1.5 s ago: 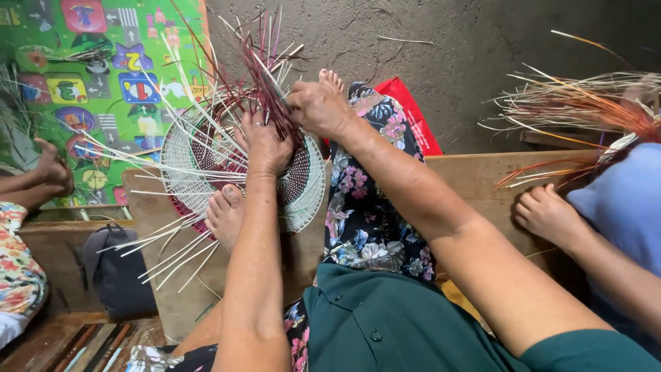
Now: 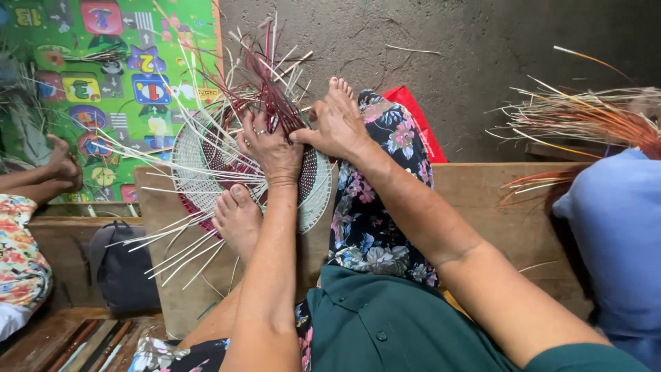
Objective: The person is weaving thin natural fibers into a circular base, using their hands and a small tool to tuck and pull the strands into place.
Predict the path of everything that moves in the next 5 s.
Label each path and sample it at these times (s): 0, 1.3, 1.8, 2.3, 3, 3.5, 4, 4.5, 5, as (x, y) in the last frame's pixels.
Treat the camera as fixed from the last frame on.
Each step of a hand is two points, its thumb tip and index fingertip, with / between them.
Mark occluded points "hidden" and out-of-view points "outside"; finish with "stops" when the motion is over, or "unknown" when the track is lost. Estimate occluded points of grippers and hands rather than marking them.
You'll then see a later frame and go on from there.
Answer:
bunch of maroon fiber strands: (272, 95) (267, 61) (266, 93) (329, 150) (327, 150) (327, 157) stops
long pale fiber strand: hidden hidden hidden hidden (300, 117) (316, 107) (352, 64) (301, 119) (305, 84)
left hand: (297, 137)/(289, 127) (280, 61)/(274, 59) (175, 2)/(133, 8) (298, 120)/(299, 116) (290, 110)/(286, 106) (312, 129)/(296, 121) (301, 130)/(300, 128) (307, 131)/(301, 127) (300, 130)/(294, 122)
right hand: (293, 138)/(313, 123) (290, 141)/(277, 131) (348, 146)/(336, 142) (312, 125)/(316, 109) (304, 115)/(300, 107) (350, 61)/(346, 63) outside (308, 118)/(311, 124) (283, 126)/(278, 130)

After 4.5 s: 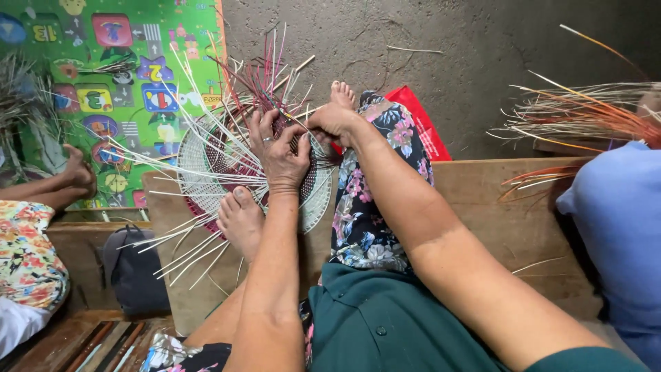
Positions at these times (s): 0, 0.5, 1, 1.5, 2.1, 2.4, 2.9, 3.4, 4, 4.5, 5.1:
bunch of maroon fiber strands: (325, 159) (325, 159) (325, 159) (325, 159) (325, 159) (325, 159) (325, 159) (325, 159) (325, 159) (325, 159) (267, 106)
long pale fiber strand: (304, 124) (306, 91) (310, 52) (334, 83) (321, 110) (354, 67) (311, 84) (348, 76) (308, 95) (349, 76) (309, 115)
left hand: (308, 136)/(302, 132) (301, 135)/(296, 128) (298, 132)/(286, 115) (308, 131)/(299, 130) (290, 126)/(284, 126) (312, 137)/(302, 134) (302, 131)/(293, 132) (315, 139)/(301, 135) (297, 135)/(290, 134) (272, 112)/(276, 119) (285, 158)/(281, 158)
right hand: (310, 123)/(313, 128) (283, 132)/(279, 135) (315, 90)/(311, 96) (313, 57)/(309, 59) (310, 112)/(308, 116) (381, 30)/(374, 27) (303, 115)/(313, 114) (371, 48)/(365, 48) (300, 115)/(312, 124) (361, 58)/(355, 55) (300, 123)/(303, 119)

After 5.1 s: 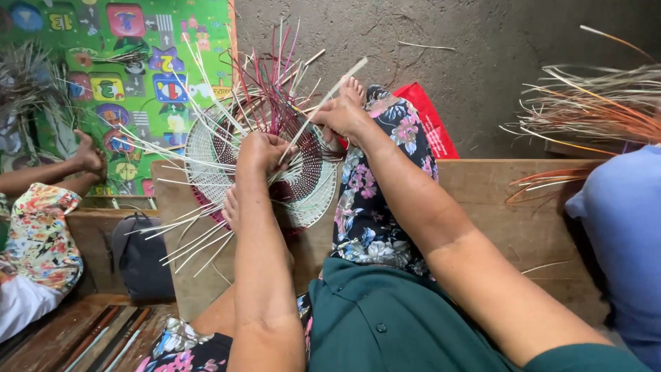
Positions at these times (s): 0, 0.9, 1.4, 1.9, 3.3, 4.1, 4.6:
left hand: (294, 151)/(290, 151) (289, 153)/(289, 153) (278, 126)/(285, 129) (271, 127)/(275, 132) (291, 173)/(281, 163) (204, 228)/(197, 233) (234, 197)/(229, 191)
right hand: (309, 116)/(312, 112) (299, 145)/(295, 124) (292, 142)/(290, 115) (304, 139)/(299, 123) (309, 122)/(308, 119) (308, 131)/(306, 127) (305, 132)/(301, 130)

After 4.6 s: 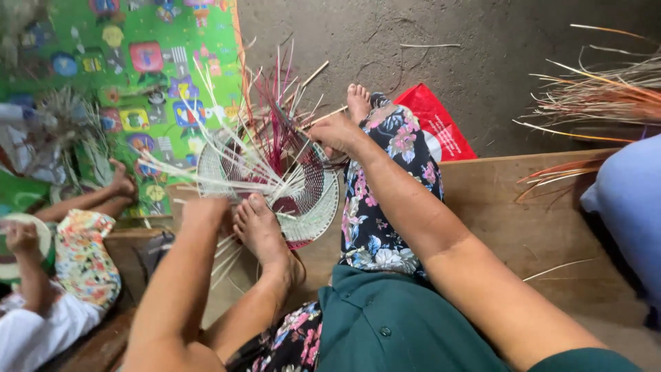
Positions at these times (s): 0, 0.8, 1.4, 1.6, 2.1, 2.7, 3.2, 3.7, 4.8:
bunch of maroon fiber strands: (283, 114) (293, 108) (294, 111) (294, 112) (289, 113) (293, 105) (287, 111) (288, 114) (283, 106)
left hand: (249, 205)/(245, 200) (306, 145)/(302, 142) (309, 145)/(302, 144) (307, 146)/(303, 144) (305, 152)/(303, 147) (313, 156)/(307, 143) (309, 154)/(300, 148) (310, 152)/(300, 142) (310, 155)/(303, 150)
right hand: (312, 139)/(309, 138) (314, 171)/(307, 165) (325, 171)/(312, 133) (336, 162)/(308, 128) (316, 153)/(319, 144) (313, 145)/(316, 141) (316, 148)/(318, 140) (313, 159)/(316, 144) (305, 143)/(316, 134)

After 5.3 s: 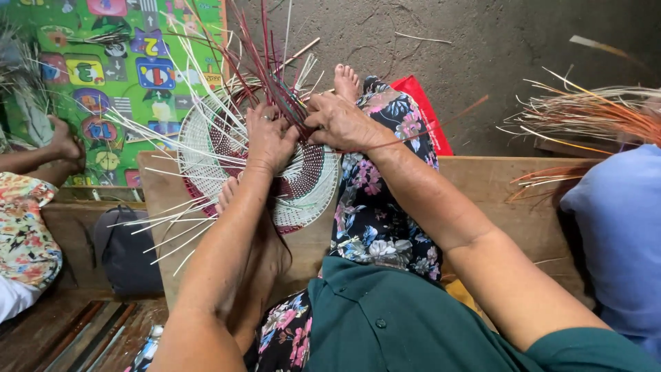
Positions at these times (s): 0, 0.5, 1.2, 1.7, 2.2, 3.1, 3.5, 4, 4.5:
left hand: (303, 133)/(291, 131) (296, 130)/(294, 119) (304, 127)/(298, 122) (301, 133)/(288, 131) (298, 125)/(296, 121) (300, 131)/(291, 135) (304, 122)/(300, 123) (304, 127)/(290, 130) (302, 121)/(292, 116)
right hand: (308, 140)/(315, 132) (300, 123)/(305, 116) (302, 124)/(309, 121) (298, 113)/(309, 114) (314, 126)/(321, 121) (311, 117)/(315, 118) (307, 117)/(309, 113) (304, 106)/(307, 108) (303, 155)/(302, 122)

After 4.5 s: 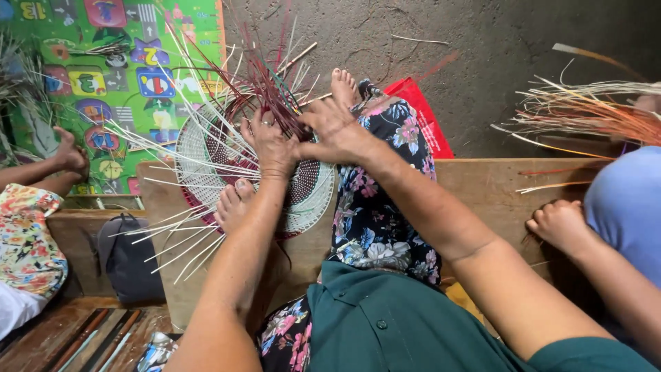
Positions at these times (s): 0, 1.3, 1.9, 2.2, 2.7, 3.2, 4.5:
bunch of maroon fiber strands: (273, 95) (272, 59) (287, 111) (330, 155) stops
left hand: (300, 126)/(290, 121) (276, 22)/outside (270, 62)/(268, 58) (308, 119)/(308, 115) (287, 104)/(276, 100) (285, 96)/(281, 96) (323, 135)/(297, 121)
right hand: (299, 161)/(298, 128) (271, 98)/(271, 67) (343, 90)/(350, 73) (326, 104)/(334, 85) (311, 122)/(306, 115) (312, 119)/(306, 110) (389, 30)/(393, 22)

